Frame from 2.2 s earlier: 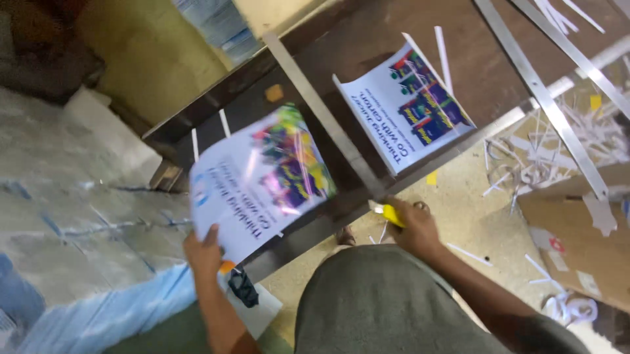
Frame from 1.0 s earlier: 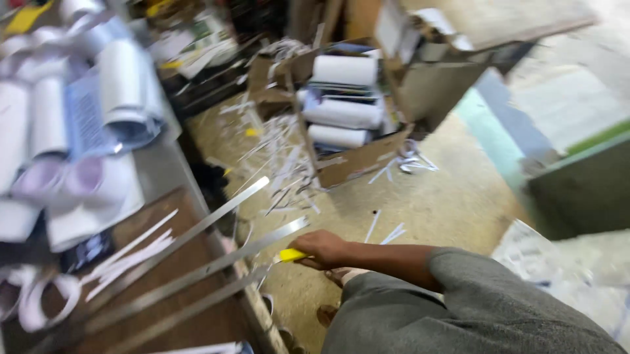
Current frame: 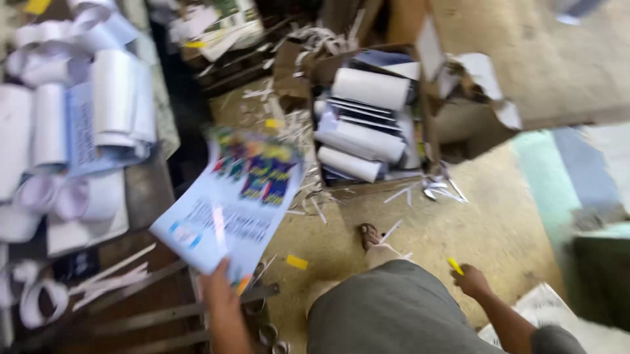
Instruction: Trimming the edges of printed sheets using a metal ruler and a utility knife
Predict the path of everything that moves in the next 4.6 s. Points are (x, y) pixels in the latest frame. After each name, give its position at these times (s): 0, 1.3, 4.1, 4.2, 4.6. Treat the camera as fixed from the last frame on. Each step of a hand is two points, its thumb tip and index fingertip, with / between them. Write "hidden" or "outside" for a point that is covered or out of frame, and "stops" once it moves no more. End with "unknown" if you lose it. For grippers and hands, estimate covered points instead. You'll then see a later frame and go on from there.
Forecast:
yellow utility knife: (456, 266) (425, 216) hidden hidden (223, 348)
short printed juice poster: (231, 205) (82, 163) stops
left hand: (227, 258)/(221, 254) (261, 221)/(254, 212) outside outside unknown
right hand: (447, 267)/(451, 270) (426, 224)/(430, 228) unknown

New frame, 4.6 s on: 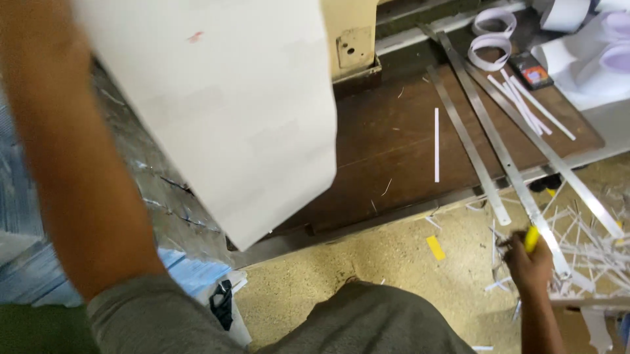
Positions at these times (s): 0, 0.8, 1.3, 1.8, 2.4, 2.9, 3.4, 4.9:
yellow utility knife: (532, 238) (452, 217) (484, 216) (466, 200) (401, 202) (383, 142) (425, 151) (480, 151)
long printed juice poster sheet: (222, 113) (249, 128) (352, 118) (372, 179) (356, 164) (296, 129) hidden (362, 155)
left hand: (201, 43)/(169, 38) (318, 104)/(308, 98) (307, 121)/(289, 111) (335, 188)/(328, 190) (304, 159)/(300, 153) (223, 109)/(220, 101) unknown
right hand: (513, 240)/(511, 241) (443, 219)/(442, 214) (474, 217)/(475, 218) (458, 207)/(464, 202) (388, 210)/(396, 192) (368, 168)/(370, 148) (454, 130)/(413, 130) (470, 165)/(485, 152)

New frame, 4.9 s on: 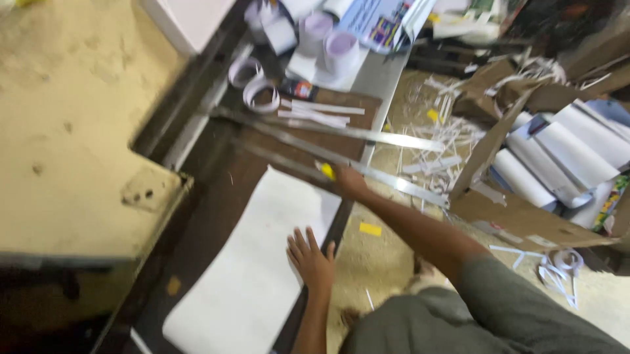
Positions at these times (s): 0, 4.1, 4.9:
yellow utility knife: (326, 170) (325, 212) (325, 212)
long printed juice poster sheet: (251, 265) (268, 273) (268, 273)
black cloth: hidden (458, 41) (483, 123)
left hand: (333, 244)/(308, 229) (458, 49)/(454, 35) (529, 85)/(496, 98)
right hand: (330, 185)/(330, 168) (421, 29)/(412, 36) (442, 147)/(449, 158)

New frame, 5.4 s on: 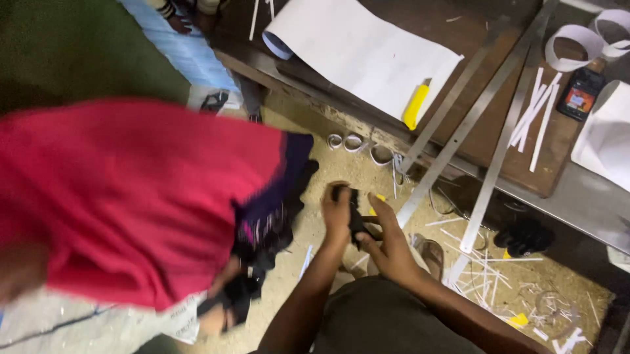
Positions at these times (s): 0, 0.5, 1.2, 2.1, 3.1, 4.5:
yellow utility knife: (416, 105) (416, 105) (416, 105) (416, 105) (408, 101) (376, 94)
long printed juice poster sheet: (364, 57) (364, 57) (360, 56) (345, 56) (342, 35) (336, 47)
black cloth: (354, 214) (396, 149) (402, 82) (389, 94) (580, 185) (580, 185)
left hand: (344, 186)/(343, 182) (390, 112)/(395, 105) (378, 77)/(378, 26) (373, 81)/(376, 28) (387, 106)/(399, 80) (243, 12)/outside
right hand: (357, 235)/(368, 194) (388, 146)/(390, 133) (400, 51)/(397, 44) (387, 69)/(386, 57) (402, 112)/(419, 107) (374, 86)/(389, 85)

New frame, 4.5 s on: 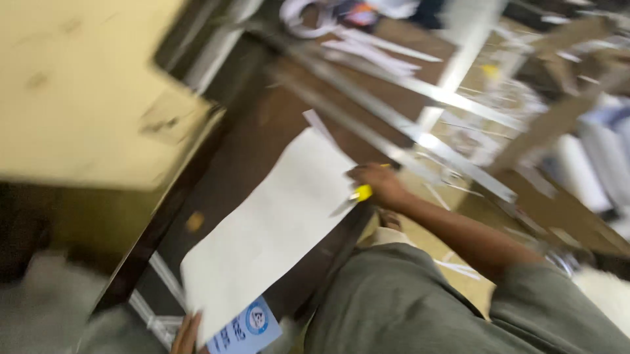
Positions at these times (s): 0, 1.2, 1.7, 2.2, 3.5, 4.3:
yellow utility knife: (358, 195) (356, 107) (389, 135) (420, 163) (411, 287) (323, 300)
long printed juice poster sheet: (266, 231) (259, 228) (259, 230) (257, 247) (261, 255) (247, 258)
short steel ruler: (352, 126) (352, 126) (348, 121) (345, 117) (307, 230) (253, 238)
left hand: (216, 353)/(201, 316) (317, 235)/(284, 215) (216, 313)/(177, 334) (228, 308)/(200, 316) (260, 252)/(242, 242) (265, 255)/(232, 241)
right hand: (352, 197)/(351, 181) (339, 114)/(343, 97) unknown

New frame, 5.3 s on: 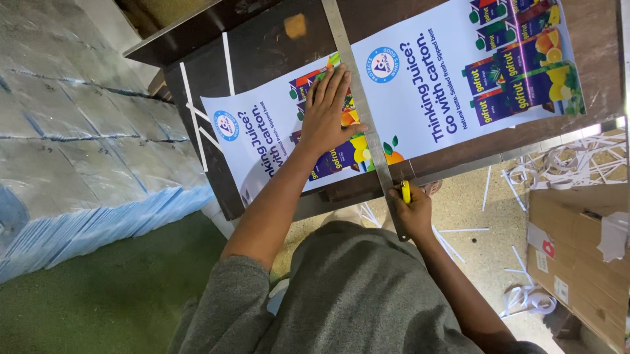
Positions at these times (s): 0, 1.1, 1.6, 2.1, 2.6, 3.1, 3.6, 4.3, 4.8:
yellow utility knife: (406, 192) (405, 191) (406, 191) (406, 191) (405, 191) (406, 191) (421, 144) (367, 54) (365, 62)
right hand: (390, 193)/(395, 193) (392, 191)/(393, 194) (392, 191)/(395, 196) (393, 191)/(396, 198) (393, 191)/(395, 197) (393, 191)/(395, 197) (406, 150)/(422, 139) (373, 65)/(366, 39) (373, 76)/(366, 51)

